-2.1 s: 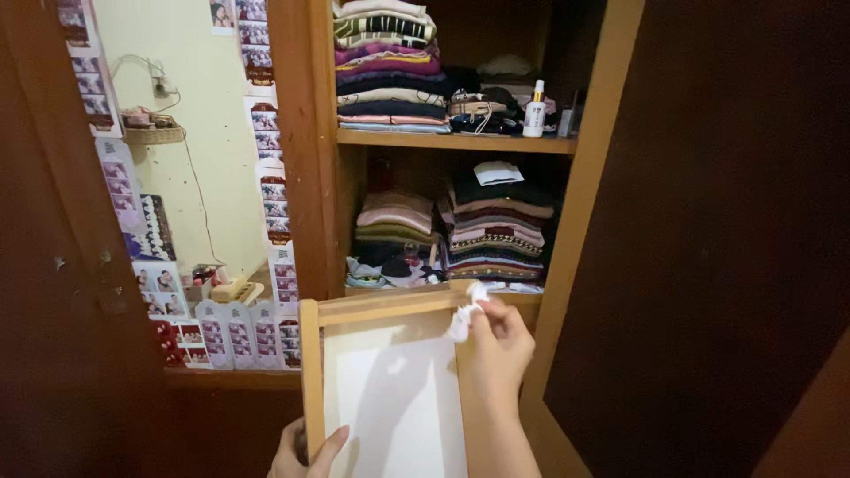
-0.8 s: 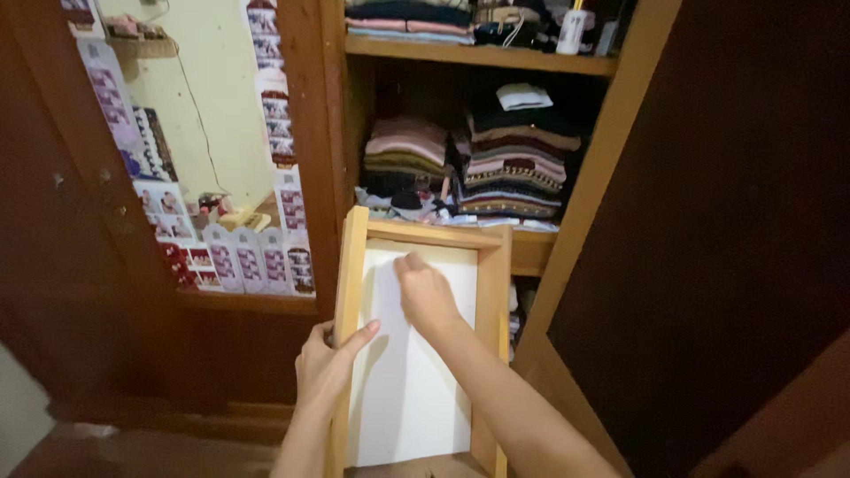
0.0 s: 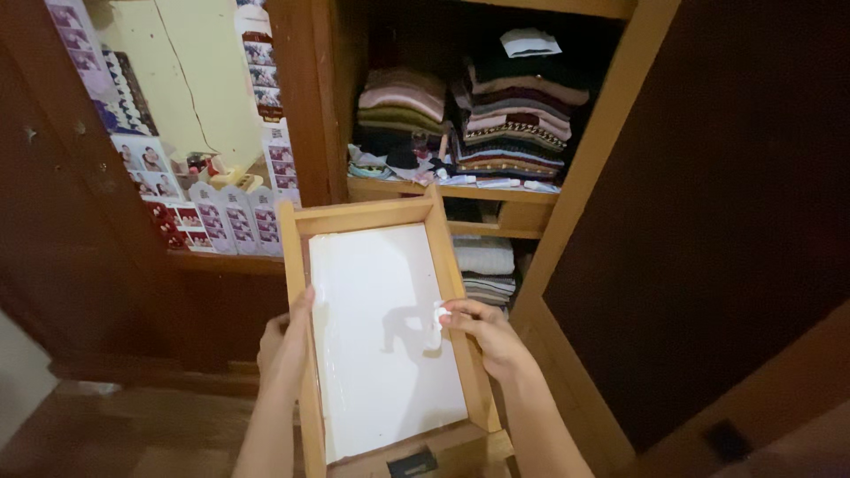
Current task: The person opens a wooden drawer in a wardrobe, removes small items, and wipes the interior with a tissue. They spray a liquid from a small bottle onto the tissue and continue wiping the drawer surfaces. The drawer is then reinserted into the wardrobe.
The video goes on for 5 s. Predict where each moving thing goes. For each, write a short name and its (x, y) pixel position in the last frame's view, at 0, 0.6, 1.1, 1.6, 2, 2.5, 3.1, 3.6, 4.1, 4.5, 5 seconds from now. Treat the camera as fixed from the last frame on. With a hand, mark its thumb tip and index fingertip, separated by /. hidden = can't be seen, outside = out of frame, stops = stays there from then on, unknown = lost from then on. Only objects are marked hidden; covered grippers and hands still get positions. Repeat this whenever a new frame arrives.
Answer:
wooden drawer with white lining: (388, 339) (388, 344) (396, 354) (401, 344) (403, 345) (401, 343) (410, 338) (397, 328) (394, 329) (398, 345) (404, 325)
crumpled white tissue: (440, 319) (441, 319) (424, 291) (408, 264) (396, 244) hidden hidden hidden (509, 264) hidden hidden
left hand: (313, 298)/(294, 320) (325, 301)/(300, 326) (336, 310)/(310, 339) (338, 307)/(315, 335) (346, 310)/(318, 332) (346, 308)/(315, 328) (348, 297)/(323, 317) (341, 281)/(314, 303) (341, 279)/(314, 302) (342, 298)/(317, 322) (356, 324)/(312, 310)
right hand: (446, 319)/(441, 311) (445, 320)/(441, 314) (423, 272)/(421, 267) (406, 274)/(399, 271) (401, 262)/(395, 255) (423, 317)/(418, 308) (408, 284)/(402, 281) (405, 372)/(394, 370) (514, 278)/(503, 267) (464, 326)/(464, 334) (480, 313)/(472, 322)

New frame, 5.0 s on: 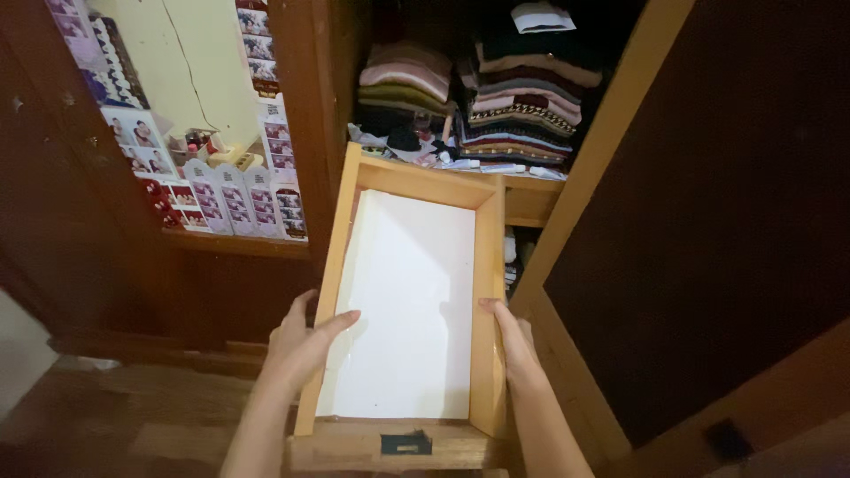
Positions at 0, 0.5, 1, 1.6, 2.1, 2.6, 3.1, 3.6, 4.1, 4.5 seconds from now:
wooden drawer with white lining: (406, 312) (416, 319) (403, 323) (405, 307) (419, 303) (429, 289) (409, 287) (422, 281) (436, 282) (419, 302)
crumpled white tissue: hidden hidden hidden hidden hidden hidden (486, 328) (508, 298) (516, 278) (462, 238)
left hand: (356, 309)/(310, 294) (349, 333)/(323, 312) (345, 340)/(317, 332) (343, 315)/(313, 302) (266, 307)/(258, 331) (343, 330)/(294, 323) (330, 326)/(327, 326) (362, 319)/(358, 329) (367, 311)/(362, 316) (345, 318)/(338, 320)
right hand: (485, 301)/(476, 311) (494, 292)/(494, 309) (454, 251)/(445, 244) (472, 274)/(473, 291) (494, 296)/(488, 307) (494, 298)/(489, 309) (477, 302)/(478, 306) (487, 295)/(491, 305) (495, 279)/(495, 287) (456, 241)/(463, 223)

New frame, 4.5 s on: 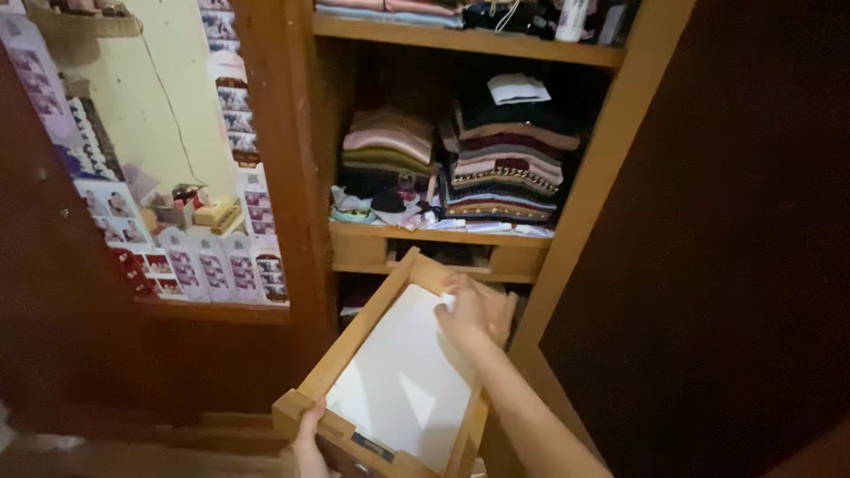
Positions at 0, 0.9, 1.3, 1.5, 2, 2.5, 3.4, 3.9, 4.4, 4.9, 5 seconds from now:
wooden drawer with white lining: (402, 374) (423, 346) (417, 336) (407, 333) (406, 319) (389, 330) (356, 404) (310, 459) outside outside outside
crumpled white tissue: (448, 301) (430, 320) (419, 332) (413, 339) (376, 442) (435, 400) (518, 342) (481, 346) (389, 398) (335, 418) (327, 422)
left hand: (320, 399)/(314, 398) (295, 340)/(303, 340) (282, 329)/(281, 331) (262, 332)/(281, 321) (256, 326)/(269, 315) (246, 335)/(262, 323) (274, 382)/(213, 392) (281, 410)/(201, 412) (173, 430)/(93, 431) (124, 438)/(41, 434) (122, 441)/(39, 439)
right hand: (441, 305)/(448, 285) (349, 376)/(338, 374) (367, 409)/(360, 409) (421, 336)/(414, 332) (386, 426)/(377, 424) (492, 318)/(491, 309) (528, 325)/(505, 324) (484, 338)/(470, 334) (401, 399)/(400, 394) (346, 421)/(350, 418) (336, 424)/(341, 422)

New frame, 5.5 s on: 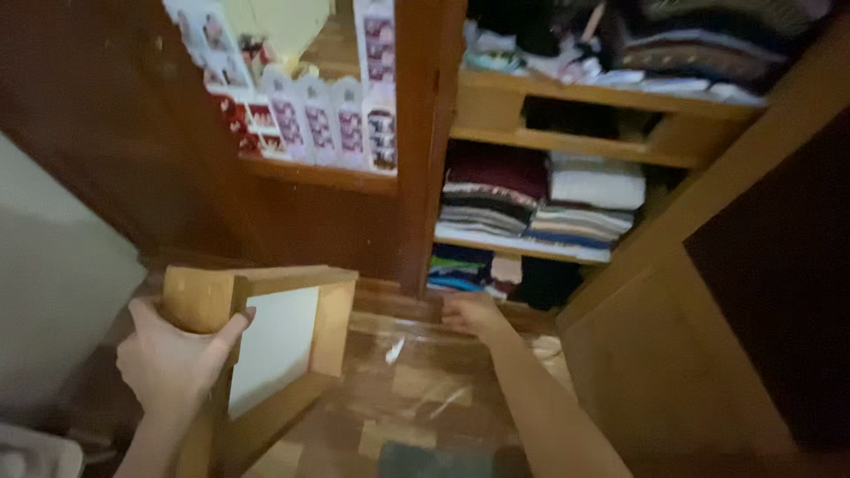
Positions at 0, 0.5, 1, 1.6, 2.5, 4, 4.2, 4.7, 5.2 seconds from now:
wooden drawer with white lining: (263, 358) (410, 342) (603, 302) (624, 299) (595, 272) (642, 246) (638, 252) (639, 243) (639, 236)
left hand: (246, 316)/(160, 313) (307, 311)/(259, 340) (467, 350)/(464, 339) (452, 329)/(477, 347) (514, 314)/(476, 326) (623, 344)/(571, 266) (600, 344)/(568, 281) (601, 318)/(563, 279) (594, 306)/(558, 266)
right hand: (452, 302)/(447, 300) (559, 284)/(548, 288) (671, 340)/(702, 308) (723, 362)/(725, 305) (690, 321)/(677, 281) (652, 347)/(664, 322) (649, 351)/(659, 322) (661, 326)/(681, 301) (675, 311)/(701, 281)

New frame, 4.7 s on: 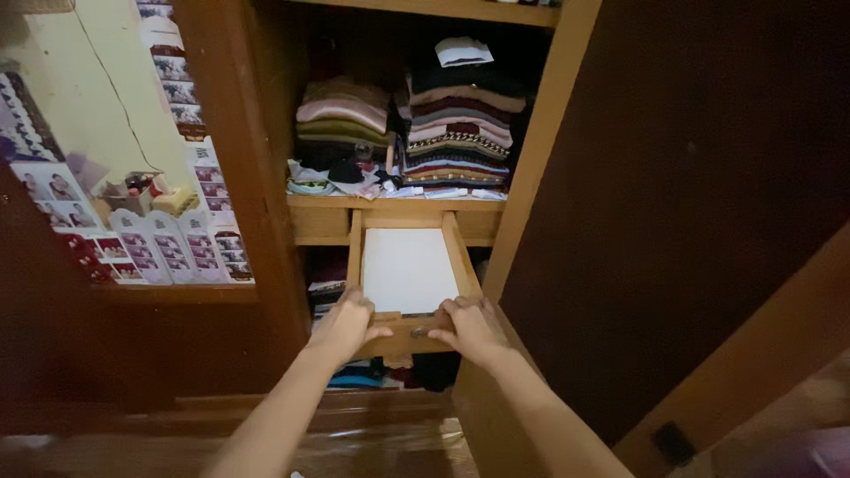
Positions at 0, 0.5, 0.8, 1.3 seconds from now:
right hand: (430, 334)/(446, 315) (440, 322)/(460, 300) (439, 324)/(459, 303) (436, 326)/(454, 308)

